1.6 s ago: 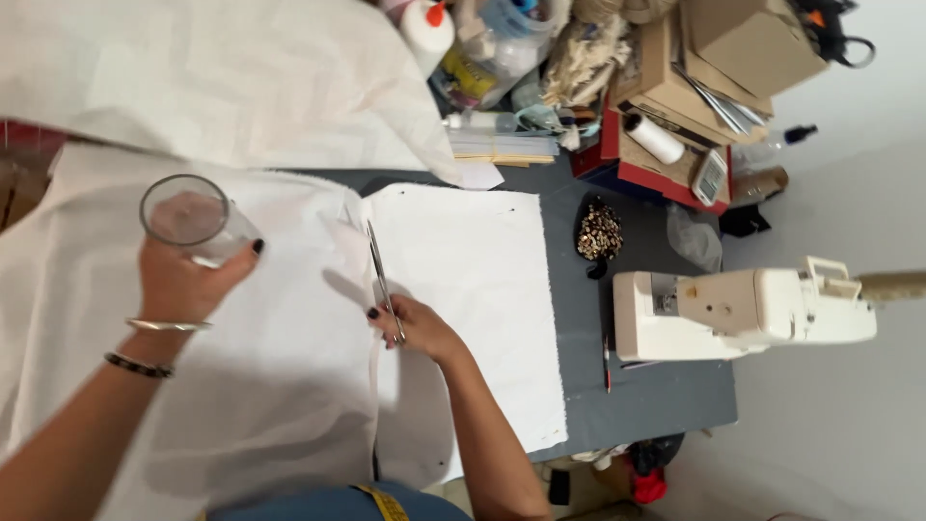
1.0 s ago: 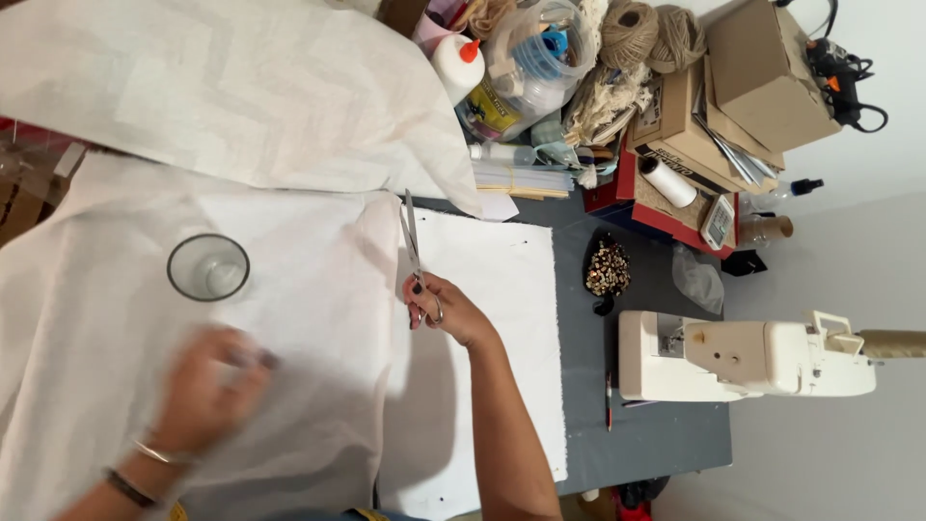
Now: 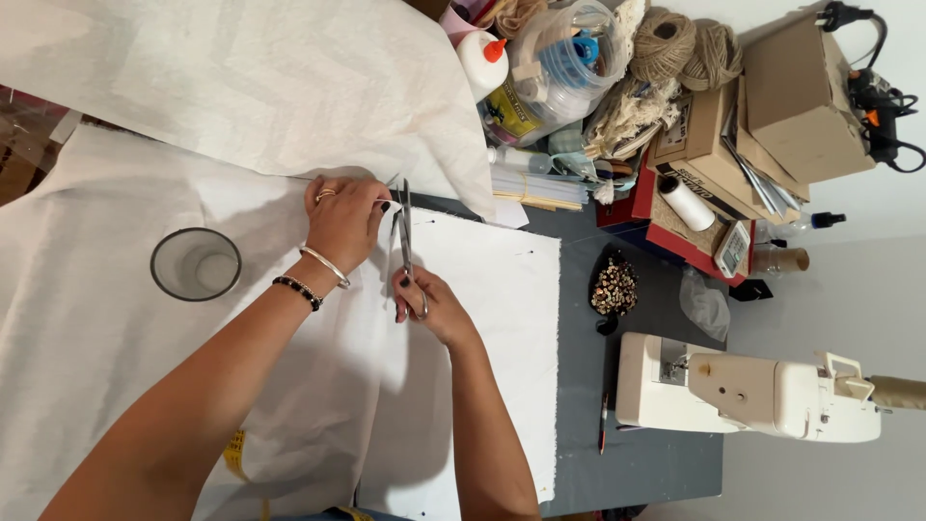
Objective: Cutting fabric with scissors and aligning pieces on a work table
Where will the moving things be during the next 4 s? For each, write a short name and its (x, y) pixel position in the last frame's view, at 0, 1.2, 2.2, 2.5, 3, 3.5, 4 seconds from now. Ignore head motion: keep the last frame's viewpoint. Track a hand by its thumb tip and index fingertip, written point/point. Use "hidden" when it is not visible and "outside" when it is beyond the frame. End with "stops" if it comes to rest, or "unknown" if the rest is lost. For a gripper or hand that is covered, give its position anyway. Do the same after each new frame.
clear drinking glass: (203, 266) (203, 266) (203, 266) (203, 266) (596, 235) (612, 234) (619, 231)
metal scissors: (407, 250) (590, 348) (589, 360) stops
large white fabric: (188, 333) (223, 311) (216, 335) (221, 297) stops
small white fabric piece: (485, 340) (485, 340) (485, 340) (485, 340) (485, 340) (485, 340) (460, 376)
left hand: (378, 210)/(382, 200) (244, 439)/(257, 390) (205, 457)/(198, 394) (206, 452)/(204, 389) (207, 441)/(200, 374) (201, 444)/(194, 392) (214, 441)/(208, 389)
right hand: (395, 276)/(392, 294) (584, 396)/(591, 374) (353, 433)/(381, 395) (224, 365)/(250, 292) (590, 245)/(606, 254) (614, 262)/(641, 252) (533, 371)/(543, 369)

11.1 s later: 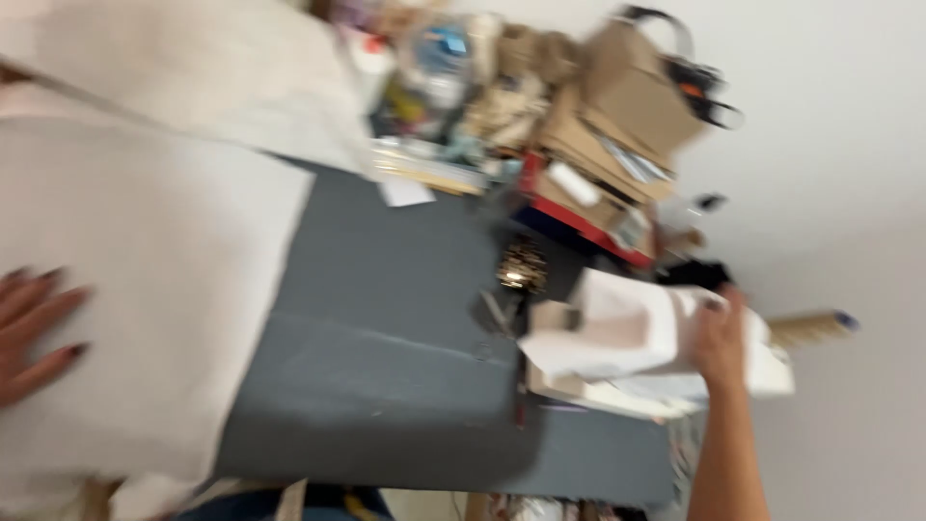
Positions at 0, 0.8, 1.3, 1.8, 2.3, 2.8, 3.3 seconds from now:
large white fabric: (123, 289) (28, 277) (66, 284) (164, 307) (220, 313) (208, 290) (198, 302)
left hand: (74, 339)/(79, 283) (188, 267)/(186, 241) (288, 245)/(295, 246) (434, 278)/(434, 272) (65, 270)/(48, 243) outside outside
right hand: (686, 300)/(693, 280) (127, 440)/(142, 418) (196, 454)/(194, 434) (371, 469)/(365, 476) (408, 425)/(412, 435) (449, 315)/(456, 317) (458, 317)/(465, 318)

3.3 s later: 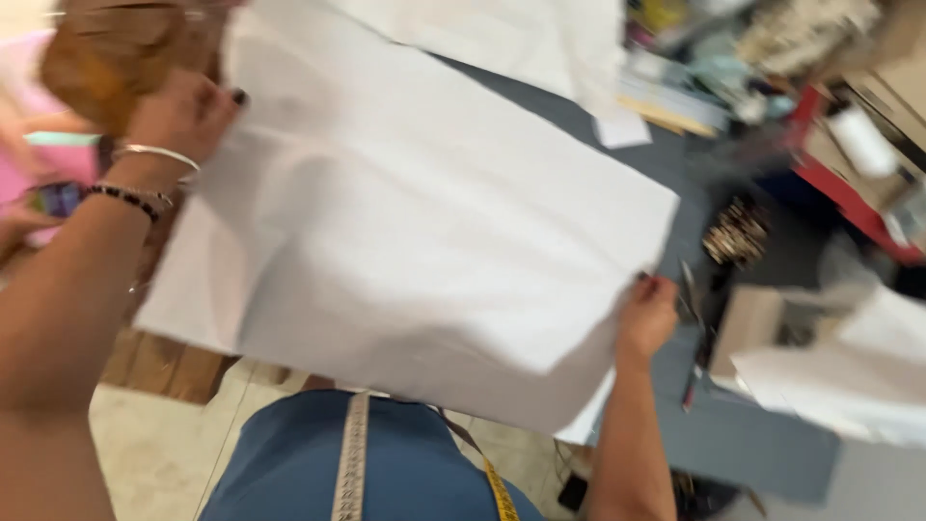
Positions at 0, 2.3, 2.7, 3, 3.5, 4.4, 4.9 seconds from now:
large white fabric: (405, 232) (476, 308) (441, 277) (446, 256) (479, 240) (401, 228) (406, 236)
right hand: (647, 281)/(654, 282) (612, 452)/(594, 453) (614, 424)/(608, 419) (601, 419)/(602, 410) (608, 417)/(628, 409) (603, 423)/(625, 420) (602, 422)/(623, 410)

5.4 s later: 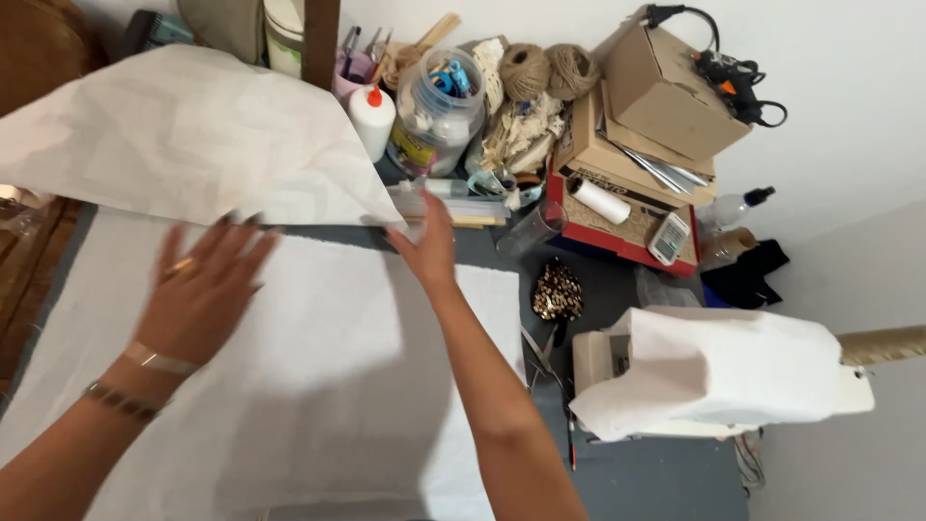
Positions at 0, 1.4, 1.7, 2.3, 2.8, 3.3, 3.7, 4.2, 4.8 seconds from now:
gray chevron fabric: (203, 145) (260, 321) (288, 332) (322, 366) (370, 373) (388, 371) (393, 368) (375, 364) (376, 362)
left hand: (240, 278)/(258, 236) outside outside (188, 404)/(162, 374) (255, 398)/(222, 415) (274, 394)/(260, 365) stops

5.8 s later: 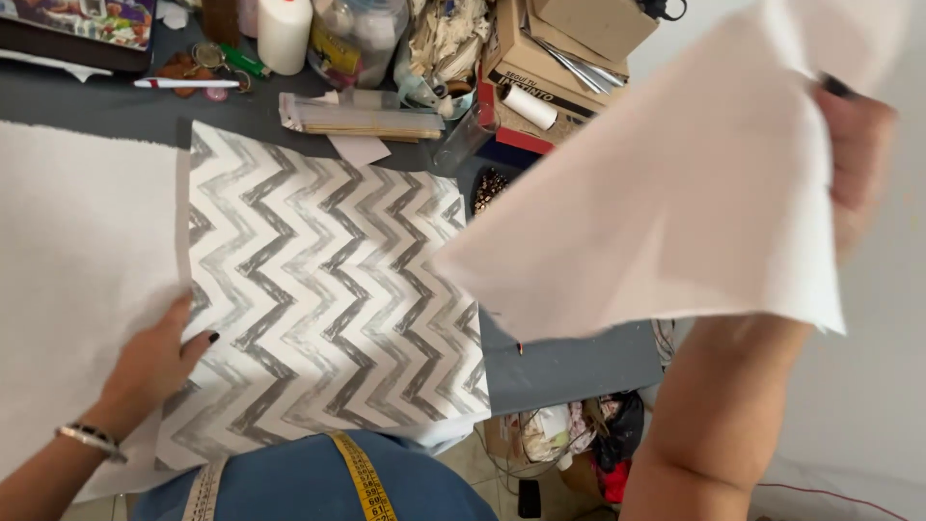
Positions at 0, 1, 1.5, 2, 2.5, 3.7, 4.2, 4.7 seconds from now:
small white fabric piece: (687, 210) (85, 250) (200, 290) (213, 302) (279, 285) (296, 284) (349, 243) (305, 250)
gray chevron fabric: (330, 297) (393, 238) stops
left hand: (218, 337)/(199, 295) outside/(18, 282) (239, 398)/(249, 355) (114, 277)/(85, 265) (195, 256)/(180, 239) (202, 276)/(185, 245) (323, 302)/(329, 268) (249, 430)/(262, 410)
right hand: (775, 140)/(794, 115) (397, 90)/(386, 68) (317, 266)/(317, 255) (309, 219)/(300, 196) (399, 238)/(395, 245) (395, 218)/(399, 217) (322, 252)/(330, 219) (346, 107)/(346, 84)

